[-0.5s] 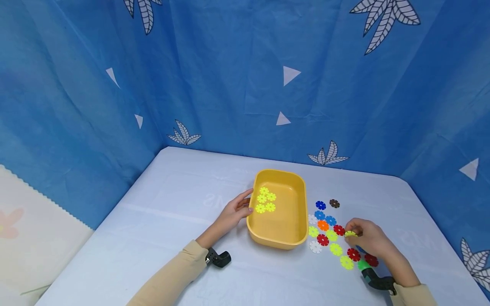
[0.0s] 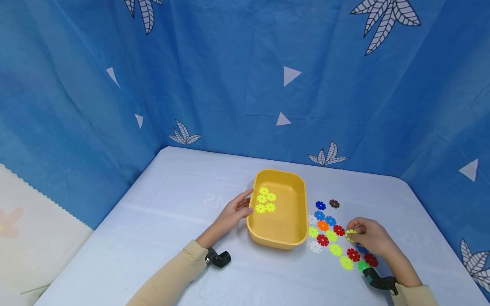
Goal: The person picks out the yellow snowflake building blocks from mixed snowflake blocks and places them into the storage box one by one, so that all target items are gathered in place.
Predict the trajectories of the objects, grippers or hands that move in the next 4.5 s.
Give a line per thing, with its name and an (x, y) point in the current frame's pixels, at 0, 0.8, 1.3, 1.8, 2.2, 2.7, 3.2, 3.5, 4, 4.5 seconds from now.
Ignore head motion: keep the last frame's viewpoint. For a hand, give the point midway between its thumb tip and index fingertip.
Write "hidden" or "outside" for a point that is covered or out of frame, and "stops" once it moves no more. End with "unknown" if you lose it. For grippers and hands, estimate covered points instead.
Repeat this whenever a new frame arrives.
yellow snowflake block: (351, 235) (354, 225) (337, 206) (307, 196) (288, 201) (272, 205) (267, 207) (265, 208) (265, 215) (260, 218)
right hand: (350, 234) (353, 225) (336, 206) (305, 196) (286, 200) (270, 205) (266, 206) (264, 208) (263, 213) (263, 212)

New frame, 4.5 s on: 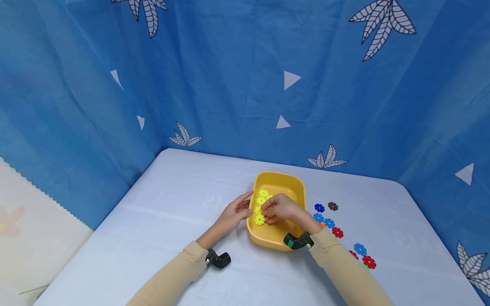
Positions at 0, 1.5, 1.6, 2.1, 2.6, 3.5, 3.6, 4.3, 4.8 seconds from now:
right hand: (263, 214) (268, 207) (271, 206) (301, 204) (327, 217) (333, 231) (333, 231) (330, 233) (329, 239)

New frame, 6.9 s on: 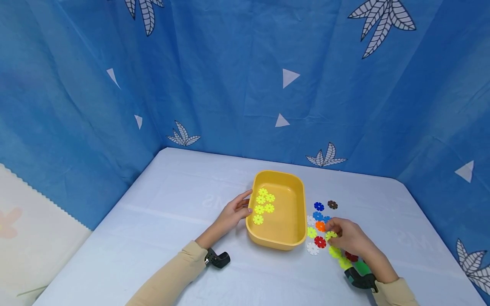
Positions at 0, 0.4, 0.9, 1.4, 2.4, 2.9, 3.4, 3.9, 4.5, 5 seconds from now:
yellow snowflake block: (330, 235) (332, 233) (333, 233) (334, 231) (304, 210) (276, 210) (266, 215) (270, 217) stops
right hand: (328, 240) (328, 238) (330, 236) (332, 232) (303, 209) (276, 208) (266, 213) (268, 216) stops

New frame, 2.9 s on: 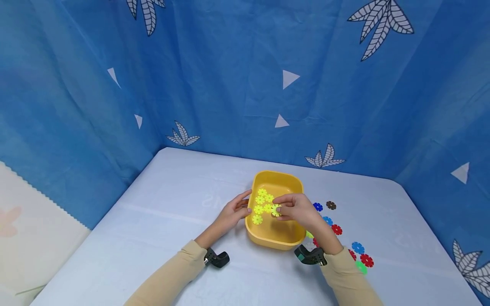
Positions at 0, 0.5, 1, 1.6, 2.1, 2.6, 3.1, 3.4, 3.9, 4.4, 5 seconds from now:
yellow snowflake block: (276, 210) (266, 215) (269, 217) (271, 217) (269, 220) stops
right hand: (276, 208) (265, 213) (267, 216) (270, 216) (270, 214) (272, 210) (272, 210) (272, 211) (272, 210) (275, 206) (317, 205)

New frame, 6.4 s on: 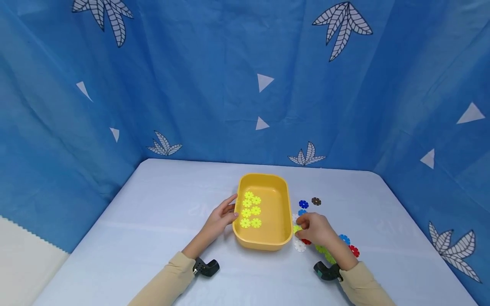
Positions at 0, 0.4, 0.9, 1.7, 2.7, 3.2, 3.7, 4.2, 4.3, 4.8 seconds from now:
yellow snowflake block: (297, 229) (297, 229) (297, 228) (298, 228) (307, 215) (291, 189) (268, 186) (262, 189) (263, 190) (258, 192)
right hand: (296, 232) (296, 232) (295, 232) (297, 235) (306, 214) (290, 186) (267, 184) (263, 188) stops

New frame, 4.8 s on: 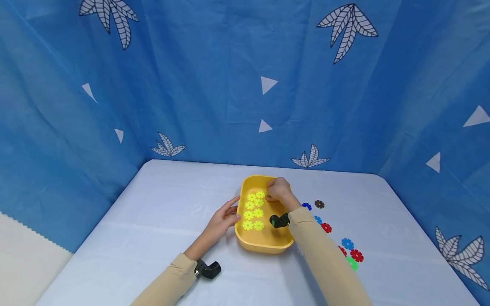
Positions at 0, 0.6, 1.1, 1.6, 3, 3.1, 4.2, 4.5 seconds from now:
right hand: (267, 191) (267, 191) (270, 187) (295, 186) (341, 252) (340, 254) (330, 261) (330, 261)

